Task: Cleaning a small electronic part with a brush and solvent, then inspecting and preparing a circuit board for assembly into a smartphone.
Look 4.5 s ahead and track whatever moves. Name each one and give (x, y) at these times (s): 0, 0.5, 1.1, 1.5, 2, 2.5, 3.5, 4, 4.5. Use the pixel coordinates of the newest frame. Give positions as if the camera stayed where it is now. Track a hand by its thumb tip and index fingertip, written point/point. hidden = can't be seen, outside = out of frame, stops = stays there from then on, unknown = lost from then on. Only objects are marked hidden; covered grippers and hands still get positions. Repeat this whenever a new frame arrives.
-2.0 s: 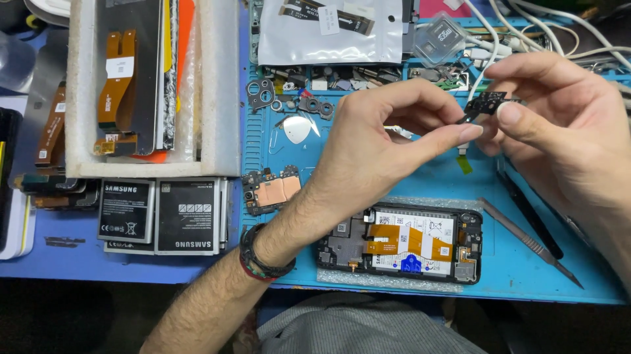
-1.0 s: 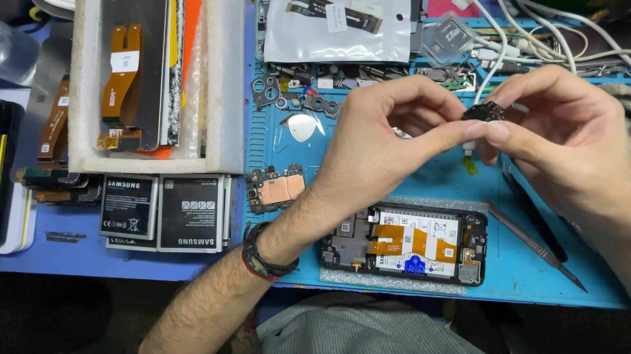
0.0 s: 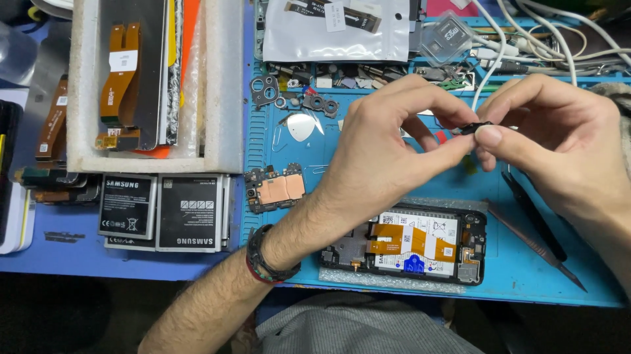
small black circuit board: (475, 127) (497, 120) (501, 125) (498, 123) (488, 124) (507, 116) (515, 154) (511, 141) (535, 114)
left hand: (474, 136)/(474, 123) (485, 133)/(478, 128) (485, 141)/(484, 141) (483, 137)/(493, 108) (476, 130)/(476, 122) (475, 115)/(478, 114) (510, 156)/(517, 138) (494, 146)/(490, 132) (488, 127)/(479, 117)
right hand: (476, 131)/(486, 127) (506, 113)/(495, 115) (510, 113)/(500, 123) (507, 112)/(502, 114) (493, 115)/(496, 114) (520, 109)/(522, 103) (528, 161)/(536, 152) (521, 162)/(535, 135) (560, 119)/(549, 107)

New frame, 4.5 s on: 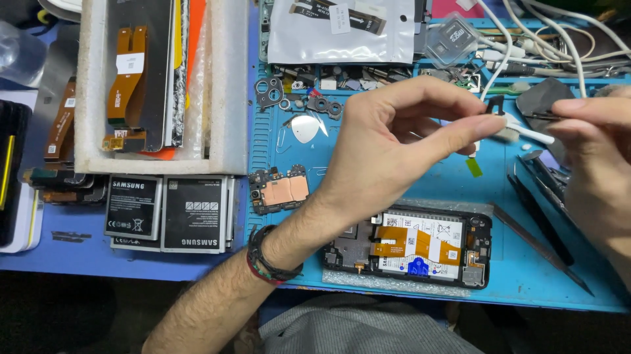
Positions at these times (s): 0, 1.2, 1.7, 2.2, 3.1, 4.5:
small black circuit board: (542, 116) (497, 115) (488, 134) (482, 138) (473, 132) (476, 130)
left hand: (495, 131)/(486, 121) (490, 143)/(486, 144) (493, 155)/(480, 157) (493, 159)/(488, 157) (496, 156)/(482, 149) (492, 146)/(478, 142)
right hand: (568, 122)/(557, 109) (502, 105)/(511, 69) (497, 116)/(503, 108) (495, 121)/(495, 115) (494, 123)/(496, 101) (495, 129)/(499, 104)

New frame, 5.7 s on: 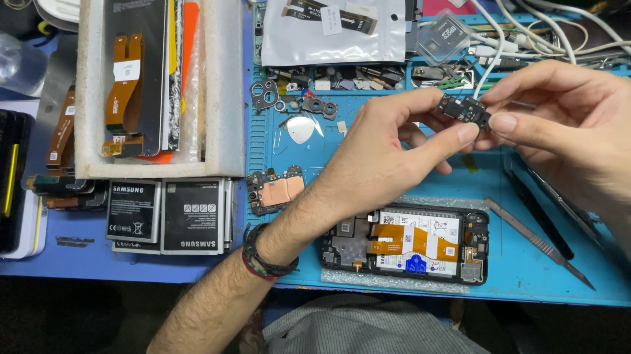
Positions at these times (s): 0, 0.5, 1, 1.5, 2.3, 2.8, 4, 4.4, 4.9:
small black circuit board: (464, 110) (463, 114) (469, 113) (475, 106) (477, 108) (468, 117) (467, 105) (470, 106) (471, 113)
left hand: (473, 131)/(474, 132) (472, 129)/(474, 137) (475, 134)/(464, 145) (472, 125)/(460, 139) (472, 134)/(475, 122) (458, 129)/(462, 123) (467, 123)/(461, 134) (468, 126)/(460, 119) (469, 112)/(464, 110)
right hand: (493, 125)/(487, 95) (492, 123)/(488, 96) (490, 127)/(488, 96) (497, 120)/(486, 91) (498, 127)/(488, 96) (491, 132)/(481, 107) (475, 132)/(476, 113) (477, 114)/(485, 119) (477, 123)/(485, 127)

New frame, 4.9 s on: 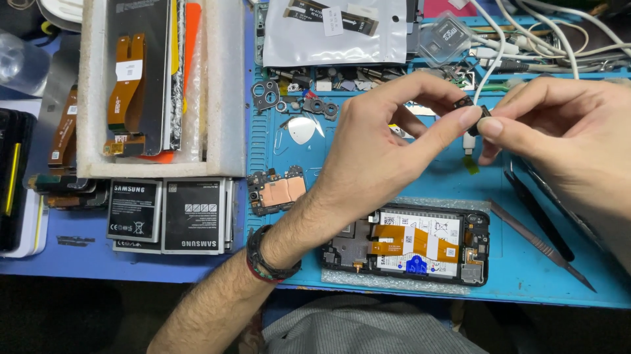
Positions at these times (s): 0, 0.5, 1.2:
left hand: (470, 113)/(466, 111) (456, 103)/(447, 113) (460, 120)/(451, 120)
right hand: (478, 124)/(486, 128) (484, 117)/(478, 109) (486, 117)/(511, 148)

